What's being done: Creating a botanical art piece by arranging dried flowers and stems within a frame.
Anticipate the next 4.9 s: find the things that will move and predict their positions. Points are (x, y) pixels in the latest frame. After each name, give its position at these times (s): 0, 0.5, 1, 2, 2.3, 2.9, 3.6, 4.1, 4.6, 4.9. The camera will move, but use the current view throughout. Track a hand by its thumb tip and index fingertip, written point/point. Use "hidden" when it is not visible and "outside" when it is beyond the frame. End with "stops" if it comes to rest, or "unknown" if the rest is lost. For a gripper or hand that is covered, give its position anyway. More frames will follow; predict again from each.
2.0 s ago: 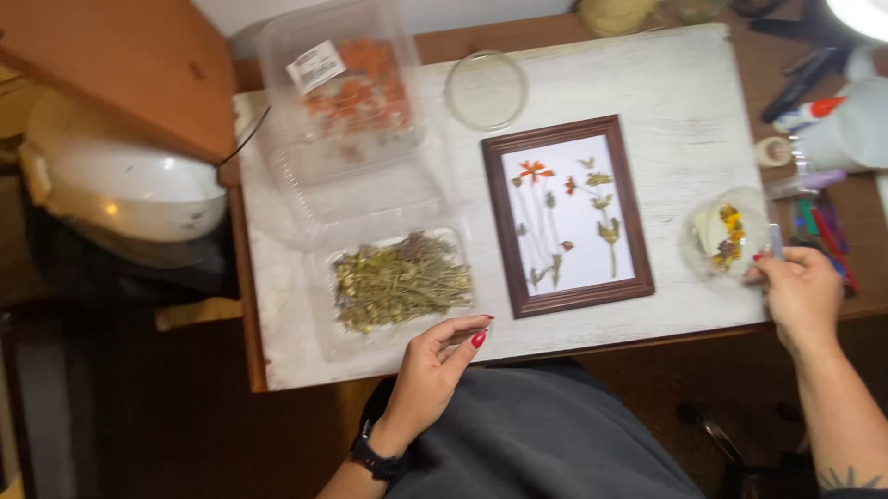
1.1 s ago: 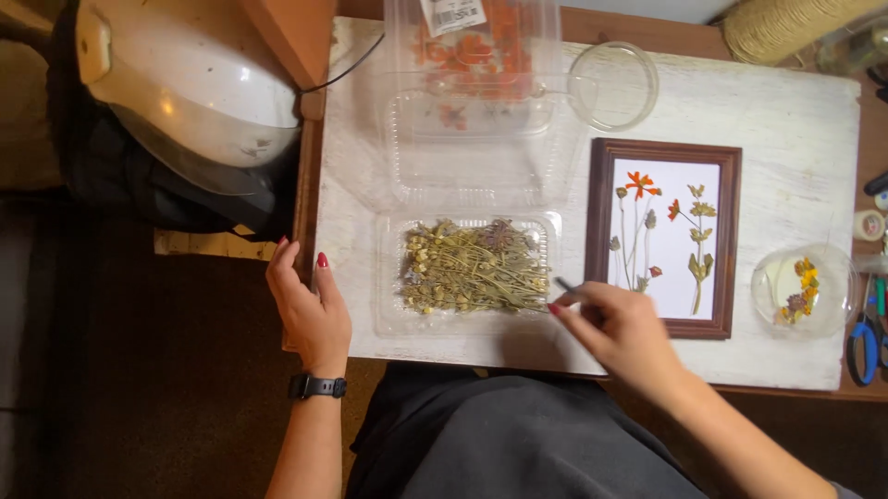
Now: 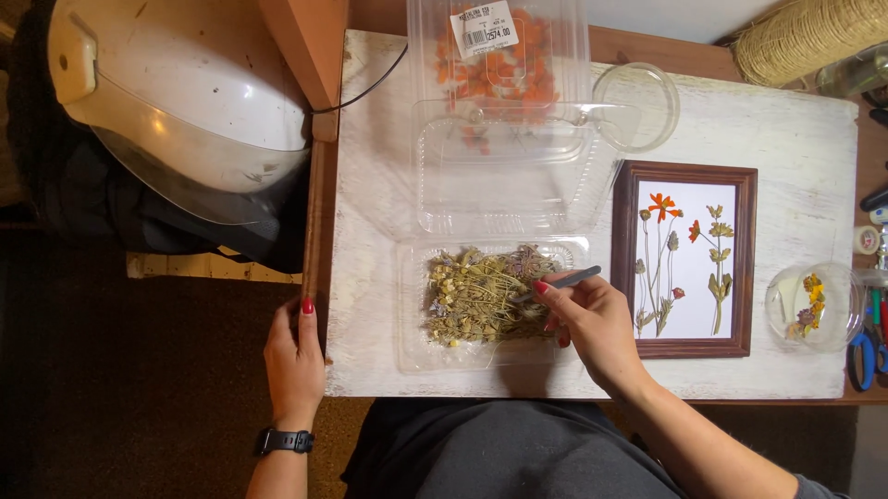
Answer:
metal tweezers: (565, 281) (573, 287) (579, 283) (708, 302) (730, 338) (663, 291) (604, 214) (555, 224) (581, 201) (616, 293)
clear clamshell box of dried stems: (499, 241) (499, 241) (499, 241) (499, 241) (499, 241) (499, 241) (492, 252) (476, 300) (466, 314) (465, 308)
short dried stem with one pale flower: hidden hidden hidden (648, 267) (676, 295) (603, 273) (538, 223) (501, 259) (483, 266) (483, 266)
left hand: (308, 305)/(303, 299) (307, 305)/(304, 302) (307, 303)/(305, 301) (294, 306)/(286, 310) (283, 296)/(279, 304) (284, 297)/(283, 306) (412, 315)/(395, 281) (388, 364)/(377, 329) (383, 373)/(369, 340) (379, 363)/(371, 334)
right hand: (546, 289)/(544, 285) (559, 293)/(560, 296) (565, 290)/(561, 289) (690, 302)/(688, 300) (722, 336)/(718, 331) (664, 291)/(662, 291) (592, 226)/(593, 226) (547, 238)/(547, 235) (565, 221)/(562, 209) (602, 301)/(593, 298)

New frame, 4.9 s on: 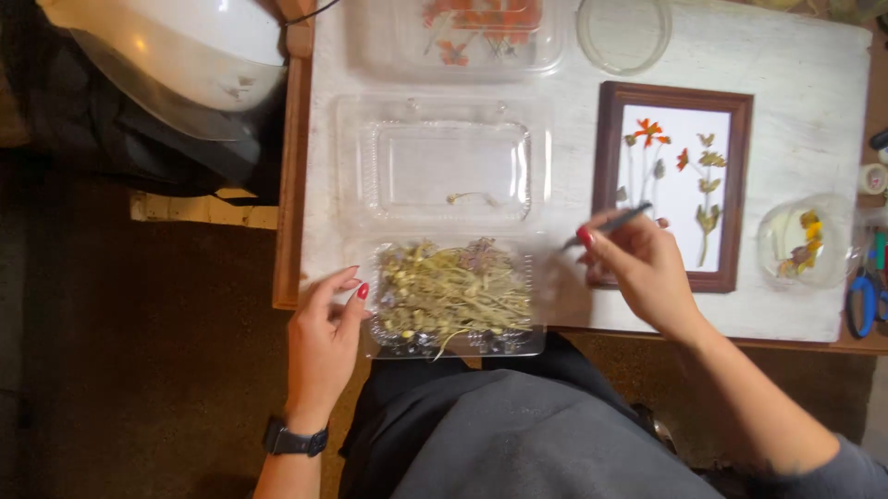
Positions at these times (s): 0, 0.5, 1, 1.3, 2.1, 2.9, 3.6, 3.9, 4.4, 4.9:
metal tweezers: (605, 227) (541, 314) (505, 305) (513, 289) (537, 246) (533, 254) (563, 233) (553, 177) (561, 177) (641, 213)
curved sprig with tiny white flowers: hidden hidden hidden hidden hidden hidden (509, 254) (498, 188) (504, 188) (586, 219)
left hand: (361, 294)/(354, 266) (369, 287)/(368, 269) (370, 287)/(369, 271) (369, 289)/(368, 273) (361, 294)/(354, 286) (501, 327)/(485, 338) (501, 344)/(491, 350) (511, 361)/(503, 364) (510, 375)/(504, 372) (481, 350)/(474, 344)
right hand: (590, 236)/(581, 235) (517, 312)/(528, 297) (504, 299)/(488, 285) (506, 299)/(482, 287) (518, 261)/(521, 257) (515, 268)/(514, 263) (551, 235)/(554, 243) (537, 180)/(536, 183) (544, 179)/(539, 191) (632, 220)/(625, 224)

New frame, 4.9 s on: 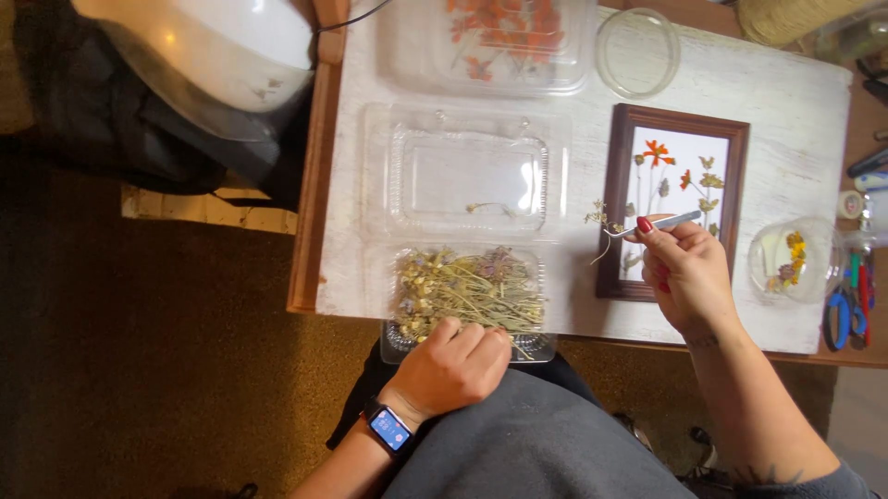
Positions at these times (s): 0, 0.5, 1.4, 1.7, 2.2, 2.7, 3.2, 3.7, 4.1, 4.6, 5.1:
metal tweezers: (656, 225) (729, 289) (693, 295) (692, 294) (712, 255) (704, 240) (705, 239) (704, 262) (679, 265) (744, 248) (712, 238)
curved sprig with tiny white flowers: (602, 227) (672, 270) (645, 276) (641, 273) (658, 239) (652, 238) (651, 239) (682, 244) (672, 249) (680, 240) (658, 235)
left hand: (502, 347)/(495, 341) (474, 333)/(483, 315) (492, 335)/(508, 319) (486, 337)/(499, 323) (483, 341)/(497, 326) (479, 344)/(493, 326) (476, 342)/(494, 323) (472, 345)/(485, 328) (465, 343)/(480, 329) (474, 343)/(491, 326) (474, 342)/(492, 327)
right hand: (647, 231)/(639, 234) (716, 288)/(712, 286) (683, 290)/(677, 291) (677, 288)/(673, 290) (698, 250)/(698, 250) (691, 241)/(688, 244) (690, 241)/(689, 244) (694, 282)/(692, 265) (673, 291)/(673, 271) (728, 249)/(729, 244) (698, 243)/(703, 234)

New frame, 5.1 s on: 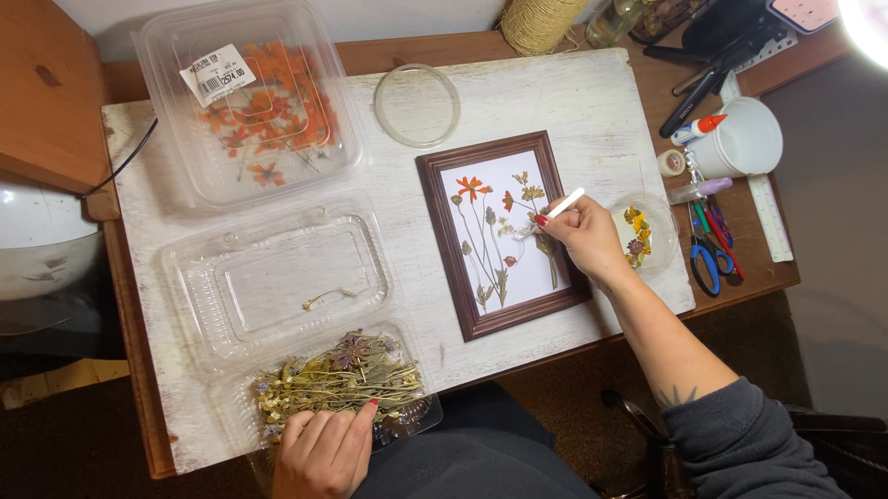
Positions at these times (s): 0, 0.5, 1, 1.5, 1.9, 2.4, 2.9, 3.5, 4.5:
metal tweezers: (555, 212) (552, 212) (554, 218) (543, 212) (543, 220) (544, 219) (524, 214) (517, 218) (662, 217)
small dried reddish flower bud: (511, 261) (511, 261) (511, 261) (511, 261) (511, 261) (511, 261) (511, 261) (506, 260) (605, 233)
left hand: (366, 420)/(373, 400) (367, 421)/(370, 401) (367, 420)/(369, 402) (425, 387)/(419, 368) (511, 325)/(496, 281) (519, 321)/(498, 272) (523, 318)/(498, 272) (522, 317)/(500, 269) (384, 381)/(365, 345)
right hand: (545, 222)/(547, 212) (543, 222)/(547, 211) (547, 228)/(552, 220) (530, 226)/(534, 220) (535, 232)/(539, 226) (536, 233)/(538, 224) (518, 229)/(526, 222) (513, 233)/(522, 231) (646, 222)/(651, 219)

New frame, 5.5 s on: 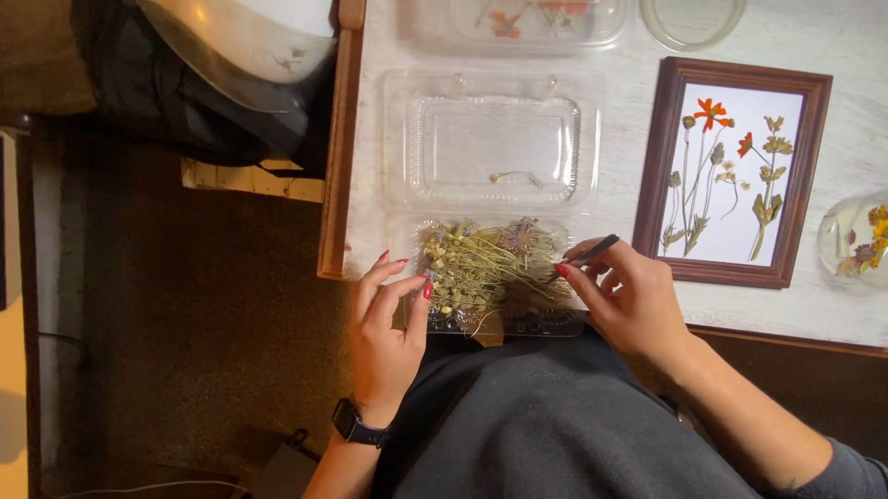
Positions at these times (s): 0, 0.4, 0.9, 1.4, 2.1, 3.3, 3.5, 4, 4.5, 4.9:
metal tweezers: (586, 255) (564, 265) (591, 245) (740, 279) (788, 289) (621, 168) (588, 255) (581, 246) (525, 262) (518, 261)
branched stem with three yellow buds: hidden hidden (500, 257) (664, 206) (741, 220) (502, 159) stops
left hand: (423, 290)/(419, 280) (410, 295)/(405, 284) (404, 297)/(398, 286) (408, 296)/(403, 280) (425, 281)/(419, 264) (385, 297)/(379, 284) (395, 295)/(389, 282) (396, 298)/(391, 286) (395, 302)/(389, 293) (394, 304)/(388, 294)
right hand: (566, 274)/(576, 256) (554, 281)/(559, 263) (572, 265)/(578, 260) (722, 275)/(725, 275) (770, 282)/(771, 282) (607, 180)/(612, 173) (569, 272)/(573, 270) (568, 258)/(572, 249) (516, 275)/(522, 258) (512, 274)/(514, 259)

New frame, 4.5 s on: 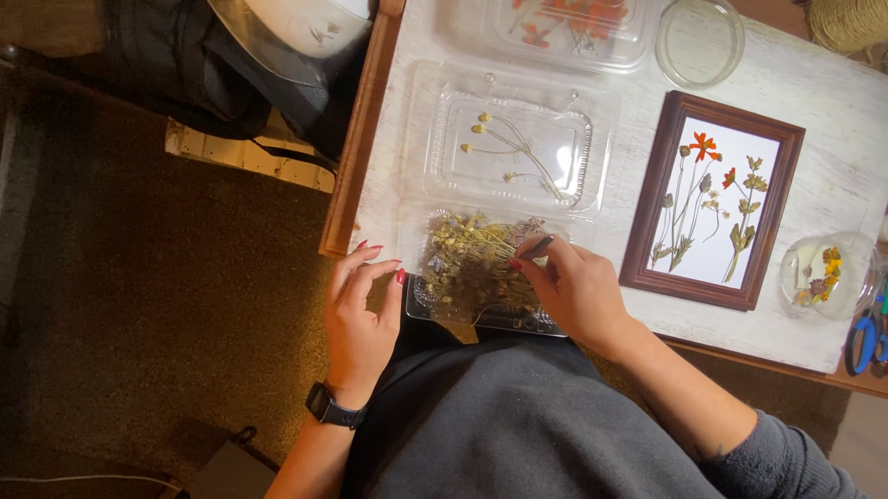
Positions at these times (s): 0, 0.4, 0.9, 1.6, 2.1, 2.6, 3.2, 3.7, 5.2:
metal tweezers: (530, 252) (522, 251) (568, 216) (595, 187) (652, 192) (791, 256) (737, 232) (599, 131) (524, 254)
leafy olive-green dried stem: hidden hidden (513, 243) (536, 191) (598, 181) (732, 242) (691, 225) (560, 163) (523, 157)
left hand: (399, 275)/(394, 265) (398, 276)/(393, 266) (405, 277)/(402, 265) (458, 278)/(454, 266) (533, 287)/(541, 278) (527, 290)/(535, 275) (527, 297)/(537, 278) (476, 284)/(482, 272) (415, 276)/(414, 263)
right hand: (520, 264)/(527, 248) (515, 262)/(519, 249) (551, 225)/(550, 224) (575, 193)/(578, 188) (636, 191)/(638, 193) (773, 250)/(777, 249) (722, 228)/(724, 228) (582, 140)/(593, 135) (517, 262)/(524, 252)

